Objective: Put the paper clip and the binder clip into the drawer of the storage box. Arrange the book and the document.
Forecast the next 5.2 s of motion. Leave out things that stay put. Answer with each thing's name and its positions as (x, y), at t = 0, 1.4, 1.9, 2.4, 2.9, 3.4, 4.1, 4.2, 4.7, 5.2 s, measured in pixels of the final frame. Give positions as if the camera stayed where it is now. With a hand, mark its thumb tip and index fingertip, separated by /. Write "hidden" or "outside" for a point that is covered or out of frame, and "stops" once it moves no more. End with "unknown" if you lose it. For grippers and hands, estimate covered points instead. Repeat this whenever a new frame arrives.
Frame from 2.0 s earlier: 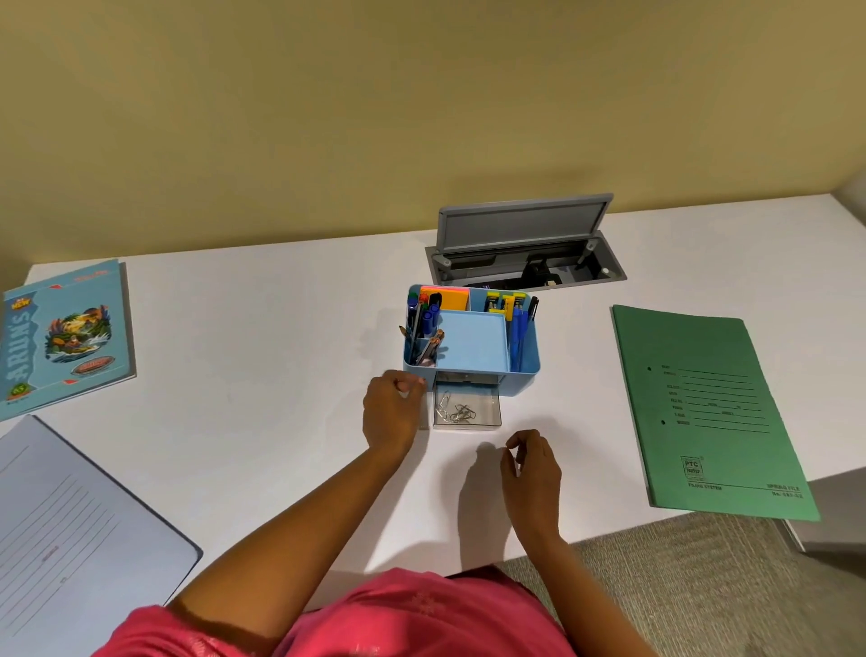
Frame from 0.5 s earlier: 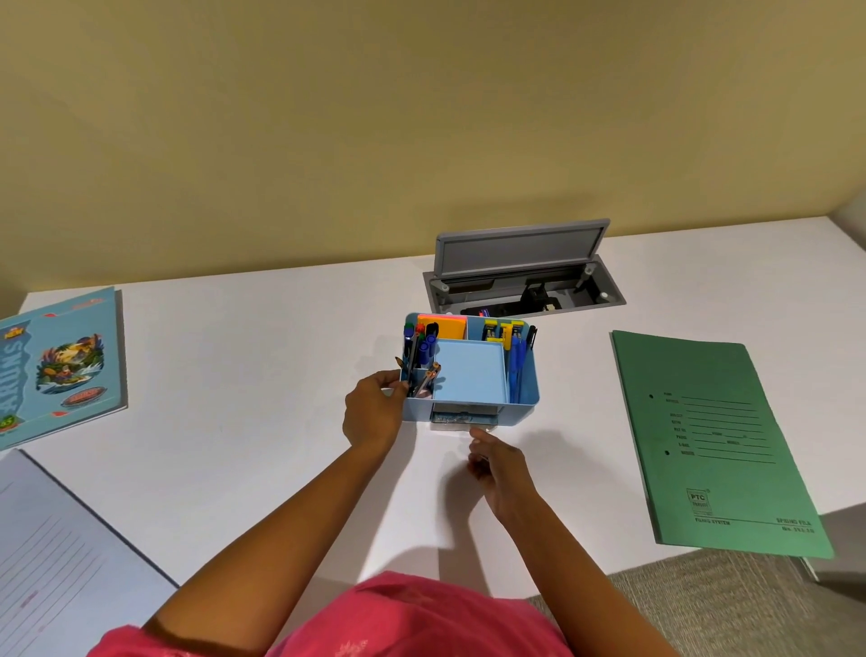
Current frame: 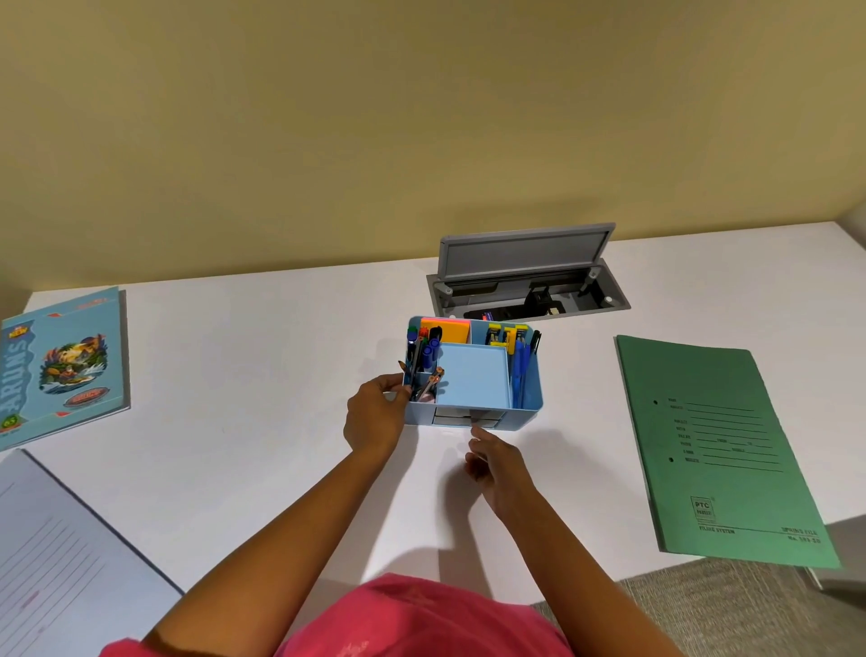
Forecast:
blue desk organizer: (474, 373) (308, 334) (258, 314) (249, 293) (247, 284) stops
small translucent organizer drawer: (468, 417) (251, 318) stops
light blue Arun's notebook: (62, 366) (62, 366) (62, 366) (62, 366) (62, 366) (62, 366) (62, 366) (62, 366) (56, 365) (126, 370)
pale lavender document file: (61, 569) (61, 569) (61, 569) (61, 569) (61, 569) (61, 569) (9, 647) (15, 641) (34, 641) (46, 632)
left hand: (404, 382)/(399, 373) (230, 382)/(244, 379) (185, 350)/(198, 354) (193, 311)/(192, 323) (188, 336)/(188, 329) (190, 462)/(195, 447) (133, 565)/(113, 538) (140, 554)/(109, 532) (155, 562)/(96, 544) (167, 565)/(129, 543)
right hand: (469, 447)/(467, 432) (376, 341)/(377, 345) (327, 320)/(330, 322) (306, 295)/(309, 302) (316, 315)/(309, 308) (316, 417)/(294, 417) (233, 475)/(209, 471) (207, 459)/(181, 449) (102, 431)/(77, 396) (170, 458)/(143, 425)

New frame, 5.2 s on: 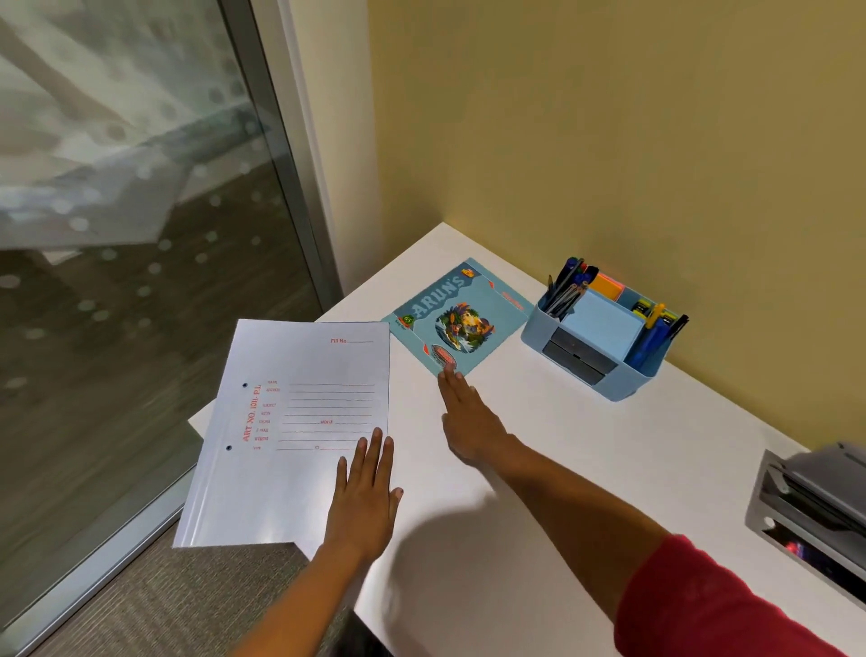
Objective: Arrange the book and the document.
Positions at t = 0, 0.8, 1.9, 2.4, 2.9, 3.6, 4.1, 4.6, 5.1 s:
light blue Arun's notebook: (459, 318) (456, 320) (491, 469) (544, 480) (657, 501) (675, 454) (689, 439) stops
pale lavender document file: (291, 431) (271, 405) (261, 383) (261, 383) (261, 383) (261, 383) (261, 383) (261, 383) (261, 391)
left hand: (396, 488)/(385, 444) (379, 470)/(353, 428) (423, 509)/(414, 495) (446, 513)/(465, 504) (564, 511)/(563, 504) (614, 462)/(604, 452) (601, 456)/(615, 439) (526, 468)/(536, 457) (269, 490)/(215, 487)
right hand: (444, 409)/(447, 369) (442, 410)/(448, 370) (543, 553)/(530, 551) (560, 547)/(565, 553) (673, 588)/(701, 580) (703, 515)/(728, 509) (702, 519)/(734, 515) (618, 510)/(636, 491) (446, 506)/(438, 492)

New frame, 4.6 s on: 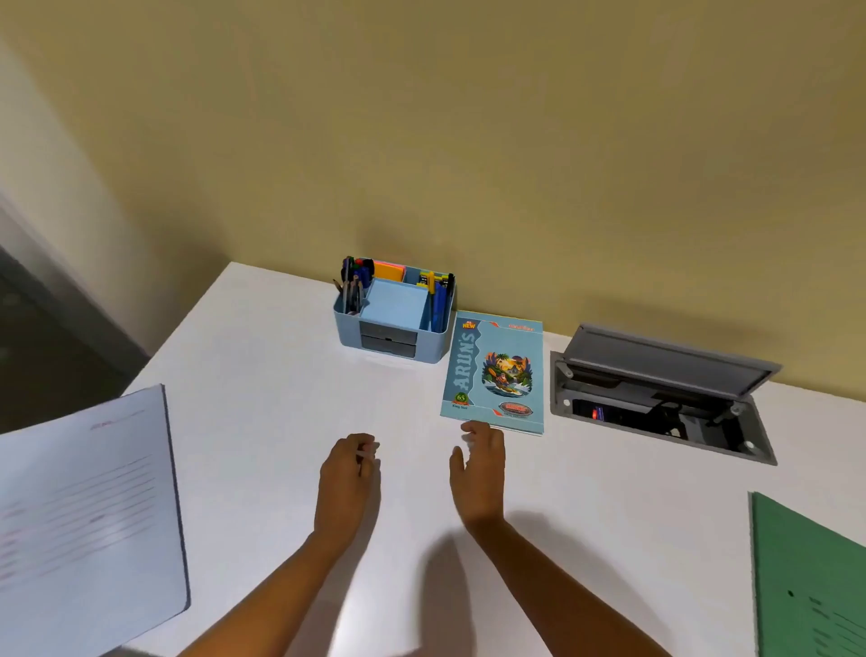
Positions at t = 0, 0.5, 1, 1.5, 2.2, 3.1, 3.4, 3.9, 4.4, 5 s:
pale lavender document file: (84, 522) (96, 518) (119, 508) (235, 413) (481, 374) (833, 468) outside outside outside outside
green spring file folder: (812, 582) (812, 582) (812, 582) (812, 582) (812, 582) (812, 582) (812, 582) (812, 582) outside outside
left hand: (367, 455)/(373, 441) (95, 618)/(14, 655) (25, 648)/outside (129, 557)/(109, 565) (378, 473)/(370, 473) (787, 524)/(778, 512) (837, 544)/(835, 534) (837, 563)/(820, 532) (780, 595)/(750, 556) (812, 649)/(764, 582)
right hand: (454, 451)/(460, 429) (306, 526)/(295, 518) (285, 533)/(272, 525) (260, 470)/(249, 474) (522, 498)/(540, 467) outside outside outside outside (825, 547)/outside

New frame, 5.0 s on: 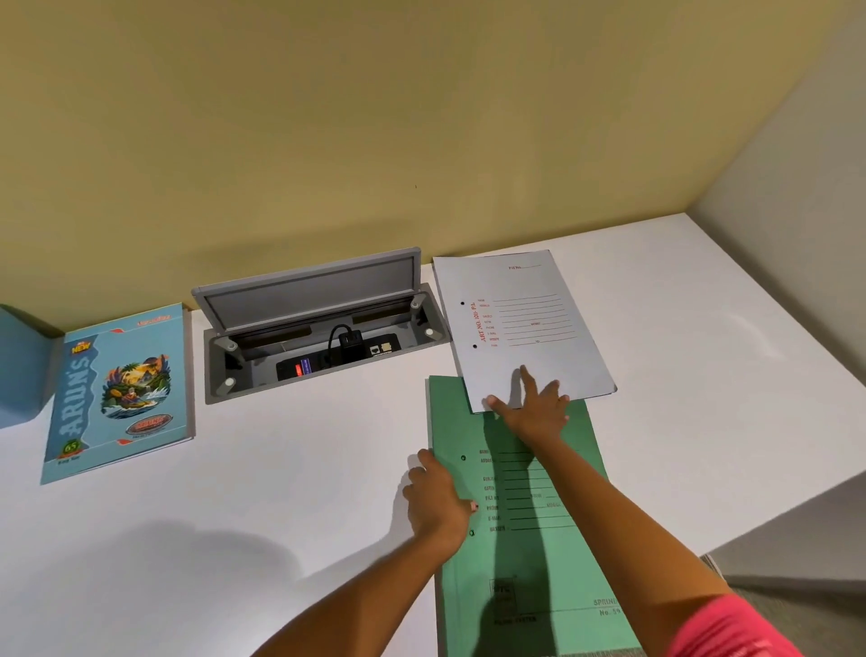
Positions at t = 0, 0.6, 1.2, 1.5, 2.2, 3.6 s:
pale lavender document file: (518, 329) (516, 321) (511, 323) (511, 326) (563, 347) (563, 347)
green spring file folder: (521, 512) (474, 498) (369, 498) (318, 449) (439, 326) (516, 332)
left hand: (478, 500)/(439, 461) (411, 445)/(401, 441) (324, 414)/(312, 413) (307, 365)/(296, 350) (358, 305)/(346, 307) (453, 450)/(459, 416)
right hand: (488, 397)/(526, 369) (484, 404)/(491, 373) (474, 395)/(492, 367) (502, 406)/(509, 385) (520, 428)/(504, 415) (558, 391)/(562, 393)

